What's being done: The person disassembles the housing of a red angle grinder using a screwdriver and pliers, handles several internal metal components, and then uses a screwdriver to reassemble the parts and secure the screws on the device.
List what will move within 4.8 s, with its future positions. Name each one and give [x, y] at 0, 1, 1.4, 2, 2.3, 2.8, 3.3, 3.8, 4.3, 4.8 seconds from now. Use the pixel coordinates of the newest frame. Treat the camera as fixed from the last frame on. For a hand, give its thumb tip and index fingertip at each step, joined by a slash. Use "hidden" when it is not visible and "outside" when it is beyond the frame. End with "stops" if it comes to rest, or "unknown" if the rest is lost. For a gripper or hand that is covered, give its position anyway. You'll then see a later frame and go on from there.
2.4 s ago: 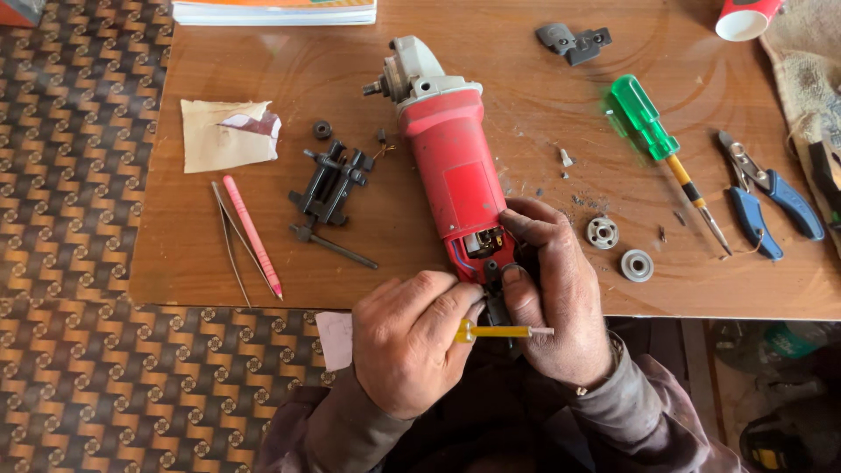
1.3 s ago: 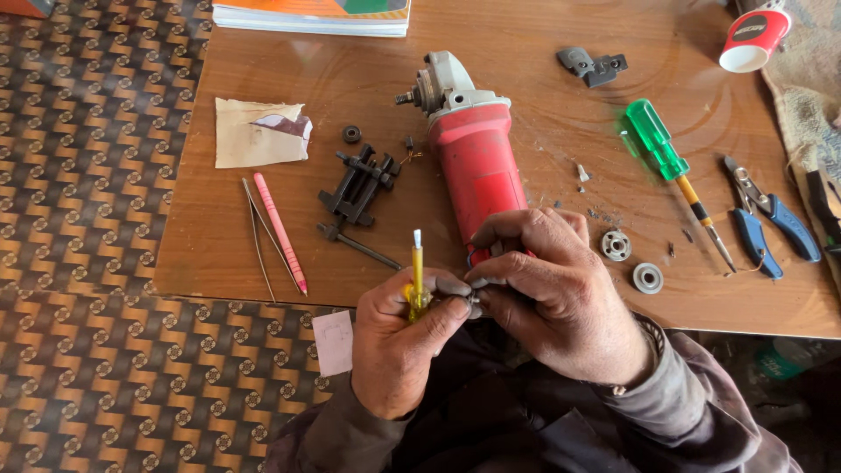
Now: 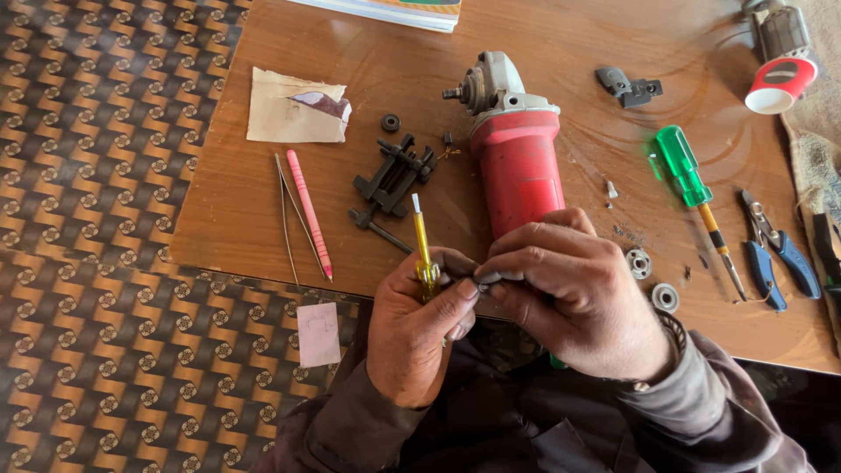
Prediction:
yellow tester screwdriver: [426, 255] [432, 259] [429, 259] [429, 270] [433, 273] [461, 315] [465, 321] [405, 264] [418, 268] [443, 350]
small silver screw: [480, 286] [488, 299] [489, 300] [491, 304] [494, 299] [496, 297] [487, 296] [472, 281] [480, 284] [491, 332]
left hand: [468, 283]/[469, 268] [477, 296]/[476, 278] [475, 299]/[469, 281] [479, 306]/[460, 295] [484, 305]/[459, 299] [490, 302]/[460, 300] [484, 303]/[466, 293] [460, 289]/[460, 268] [468, 289]/[469, 274] [480, 331]/[478, 320]
right hand: [492, 297]/[488, 276] [496, 305]/[496, 290] [493, 310]/[497, 288] [495, 309]/[495, 292] [496, 309]/[501, 289] [492, 307]/[505, 286] [496, 305]/[496, 286] [505, 293]/[510, 275] [506, 284]/[516, 271] [533, 297]/[523, 270]

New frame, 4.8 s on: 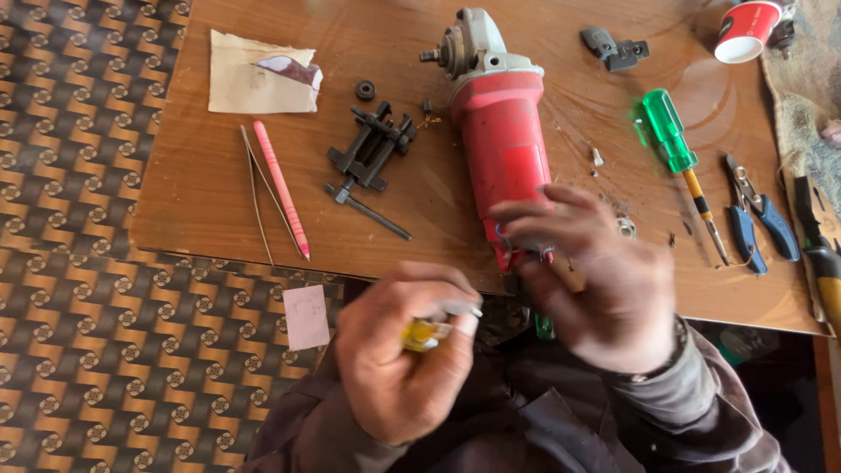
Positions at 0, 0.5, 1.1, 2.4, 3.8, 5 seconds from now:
red angle grinder: [501, 135] [501, 135] [501, 138] [499, 139] [547, 132] [559, 143]
yellow tester screwdriver: [424, 334] [505, 289] [522, 302] [499, 285] [568, 289] [587, 297]
left hand: [463, 312]/[462, 301] [505, 286]/[503, 277] [514, 293]/[523, 267] [509, 300]/[506, 276] [564, 277]/[588, 258] [562, 281]/[599, 265]
right hand: [518, 274]/[509, 246] [563, 286]/[570, 269] [552, 293]/[545, 275] [555, 297]/[560, 271] [540, 297]/[556, 277] [538, 305]/[538, 300]

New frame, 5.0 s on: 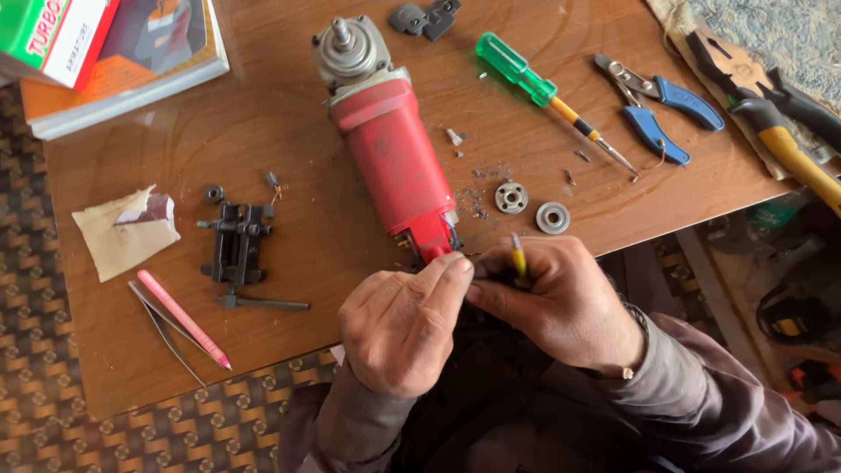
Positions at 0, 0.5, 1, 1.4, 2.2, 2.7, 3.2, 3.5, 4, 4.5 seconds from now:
red angle grinder: [389, 147] [383, 143] [386, 141] [384, 149] [389, 155] [379, 158] [377, 159] stops
yellow tester screwdriver: [520, 263] [547, 255] [519, 259] [518, 244] [505, 228] [563, 234] [630, 236] [652, 275] [540, 268] [506, 271]
left hand: [451, 279]/[460, 258] [451, 266]/[429, 248] [432, 272]/[441, 244] [443, 290]/[459, 232] [442, 270]/[441, 244] [447, 290]/[447, 272] [435, 285]/[440, 266] [429, 262]/[426, 250] [431, 263]/[425, 255] [433, 269]/[426, 258]
right hand: [471, 294]/[474, 286] [488, 280]/[486, 283] [476, 285]/[473, 263] [478, 277]/[472, 264] [476, 273]/[471, 265] [566, 273]/[527, 215] [617, 308]/[628, 205] [637, 292]/[697, 213] [533, 294]/[593, 205] [502, 300]/[533, 201]

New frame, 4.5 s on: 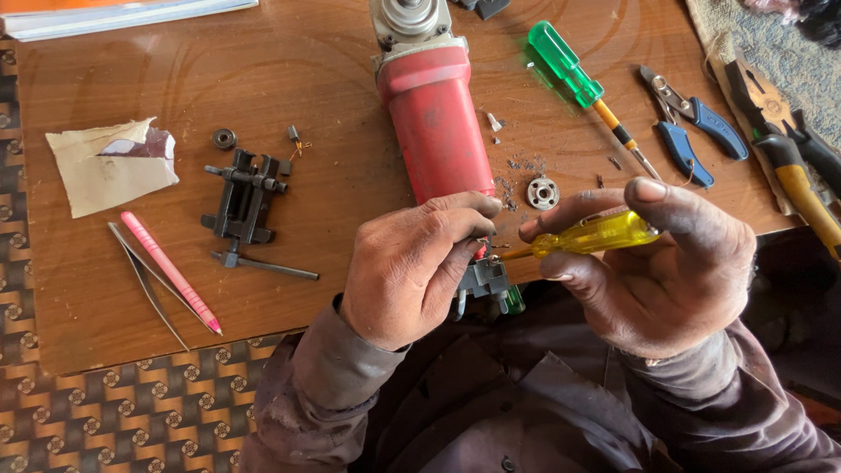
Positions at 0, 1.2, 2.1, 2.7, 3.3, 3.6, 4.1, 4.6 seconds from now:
yellow tester screwdriver: [578, 240] [517, 262] [530, 273] [538, 281] [528, 272] [655, 229] hidden hidden
left hand: [481, 238]/[481, 224] [482, 238]/[478, 226] [477, 245]/[483, 222] [395, 225]/[400, 203] [432, 268]/[433, 260] [438, 277]/[452, 254] [458, 274]/[455, 260] [465, 279]/[467, 264]
right hand: [557, 273]/[635, 168] [523, 288]/[523, 216] [532, 315]/[492, 246] [559, 326]/[551, 241] [518, 300]/[538, 232] [589, 260]/[599, 215] [537, 272]/[516, 245] [563, 280]/[542, 251]

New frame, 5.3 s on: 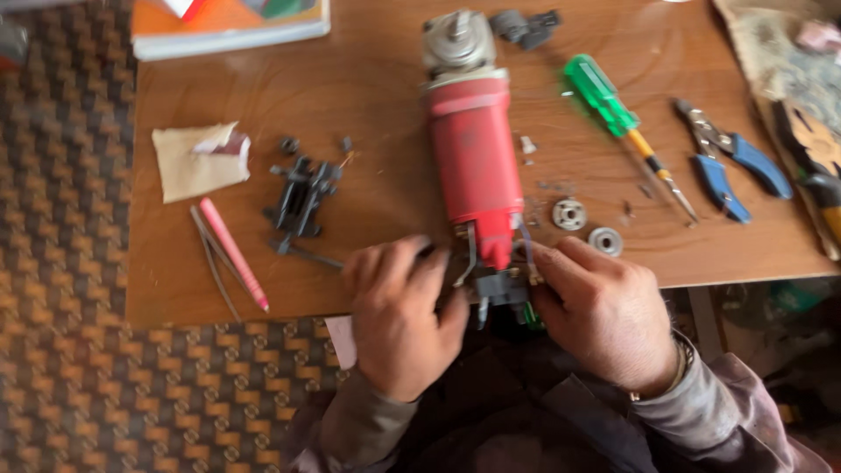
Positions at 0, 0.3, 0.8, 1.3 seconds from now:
red angle grinder: [474, 142] [471, 134] [469, 125] [475, 136]
left hand: [458, 289]/[445, 252] [458, 276]/[455, 246] [449, 273]/[440, 238] [451, 297]/[438, 296]
right hand: [536, 289]/[529, 256] [545, 275]/[545, 264] [541, 278]/[519, 249] [534, 273]/[530, 264]

